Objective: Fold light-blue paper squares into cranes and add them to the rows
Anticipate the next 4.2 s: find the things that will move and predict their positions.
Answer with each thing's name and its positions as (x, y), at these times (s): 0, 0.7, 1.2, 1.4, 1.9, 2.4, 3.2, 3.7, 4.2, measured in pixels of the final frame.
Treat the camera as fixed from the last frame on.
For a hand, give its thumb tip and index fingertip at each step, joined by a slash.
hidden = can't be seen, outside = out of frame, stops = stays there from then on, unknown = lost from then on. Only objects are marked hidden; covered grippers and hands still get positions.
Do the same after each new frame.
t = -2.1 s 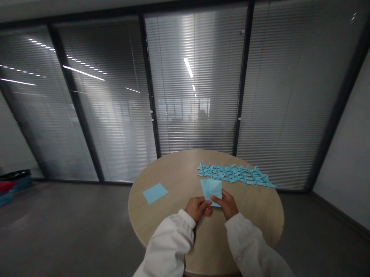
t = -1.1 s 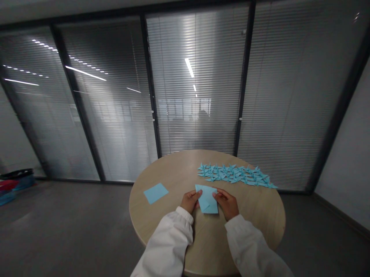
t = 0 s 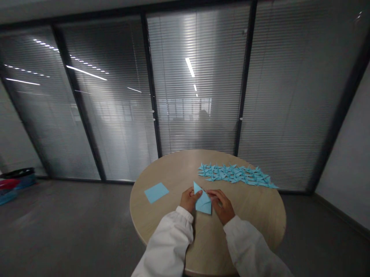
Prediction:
partly folded light-blue paper: (203, 201) (204, 204) (204, 204) (205, 204) (205, 208) (204, 210) (205, 211) (205, 214) (204, 211)
left hand: (203, 192)/(202, 191) (206, 195)/(204, 190) (206, 195)/(205, 189) (208, 197)/(206, 190) (205, 192)/(204, 193) (202, 190)/(202, 194) (207, 195)/(203, 198) (209, 199)/(205, 200) (205, 194)/(201, 198)
right hand: (212, 199)/(207, 193) (209, 199)/(208, 202) (208, 200)/(208, 201) (206, 204)/(206, 205) (205, 209)/(207, 210) (204, 211)/(205, 211) (204, 211)/(206, 211) (207, 202)/(208, 209) (207, 203)/(207, 208)

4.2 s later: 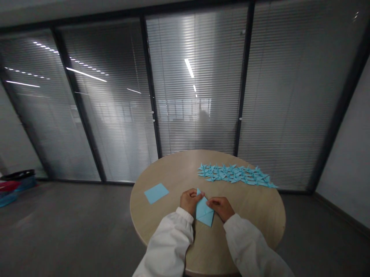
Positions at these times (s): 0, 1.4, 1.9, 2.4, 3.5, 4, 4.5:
partly folded light-blue paper: (204, 211) (203, 210) (202, 206) (206, 202) (209, 198) (203, 188) (204, 190)
left hand: (205, 194)/(200, 198) (207, 197)/(204, 197) (203, 193)/(201, 193) (204, 195)/(199, 185) (208, 202)/(209, 202) unknown
right hand: (207, 203)/(207, 208) (207, 200)/(208, 205) (209, 200)/(208, 204) (213, 196)/(213, 201) (214, 197)/(216, 184) (206, 206)/(198, 201) (202, 206)/(198, 205)

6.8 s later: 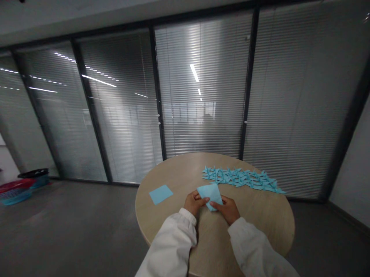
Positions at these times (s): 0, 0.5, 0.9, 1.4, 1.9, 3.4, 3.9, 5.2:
left hand: (210, 200)/(209, 193) (202, 191)/(202, 192) (200, 189)/(203, 190) (202, 190)/(201, 193) (201, 190)/(202, 193) (206, 194)/(204, 198) (210, 197)/(205, 203) (215, 203)/(214, 208)

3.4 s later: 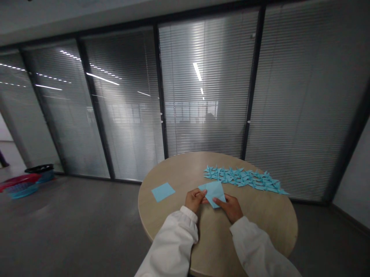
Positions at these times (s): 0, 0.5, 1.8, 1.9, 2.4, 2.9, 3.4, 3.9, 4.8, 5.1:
partly folded light-blue paper: (214, 193) (215, 193) (217, 189) (217, 190) (215, 200) (211, 203) (208, 203) (208, 203) (208, 209) (208, 209)
left hand: (208, 192)/(206, 196) (212, 195)/(207, 201) (217, 202)/(216, 207) (216, 200)/(214, 198) (209, 193)/(211, 196) (206, 191)/(208, 196) (204, 188)/(206, 189) (208, 194)/(206, 189) stops
right hand: (215, 199)/(213, 197) (215, 199)/(214, 198) (218, 196)/(216, 196) (217, 197)/(216, 196) (218, 196)/(216, 193) (218, 198)/(214, 192) (217, 202)/(209, 195) (215, 199)/(211, 198) (208, 209)/(209, 210) (208, 209)/(209, 210)

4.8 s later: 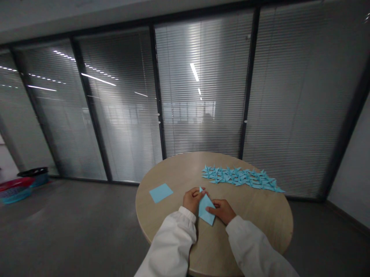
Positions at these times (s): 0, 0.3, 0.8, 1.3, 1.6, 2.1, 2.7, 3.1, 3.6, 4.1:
left hand: (206, 192)/(205, 190) (207, 191)/(205, 190) (204, 190)/(204, 190) (203, 189)/(204, 191) (202, 188)/(203, 192) (208, 194)/(206, 200) (209, 196)/(207, 201) (210, 196)/(207, 201) (207, 195)/(205, 199) (205, 193)/(203, 197)
right hand: (206, 209)/(207, 210) (206, 209)/(207, 210) (206, 210)/(208, 212) (206, 212)/(206, 212) (207, 213)/(205, 211) (208, 209)/(207, 209) (210, 201)/(209, 207) stops

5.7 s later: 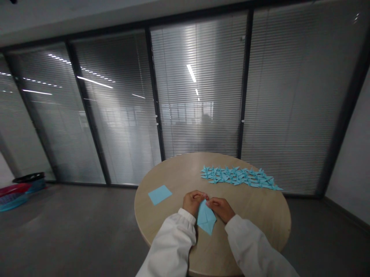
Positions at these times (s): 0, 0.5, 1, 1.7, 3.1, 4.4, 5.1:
partly folded light-blue paper: (206, 217) (206, 213) (203, 208) (207, 202) (210, 196) (205, 190) (209, 192)
left hand: (206, 195)/(206, 197) (203, 192)/(203, 196) (196, 188)/(197, 191) (199, 190)/(198, 190) (209, 199)/(206, 195) (203, 193)/(201, 189) (208, 199)/(208, 191)
right hand: (207, 204)/(208, 208) (207, 204)/(207, 208) (209, 203)/(209, 208) (213, 198)/(209, 192) (213, 201)/(217, 185) (209, 202)/(210, 201) (215, 197)/(219, 189)

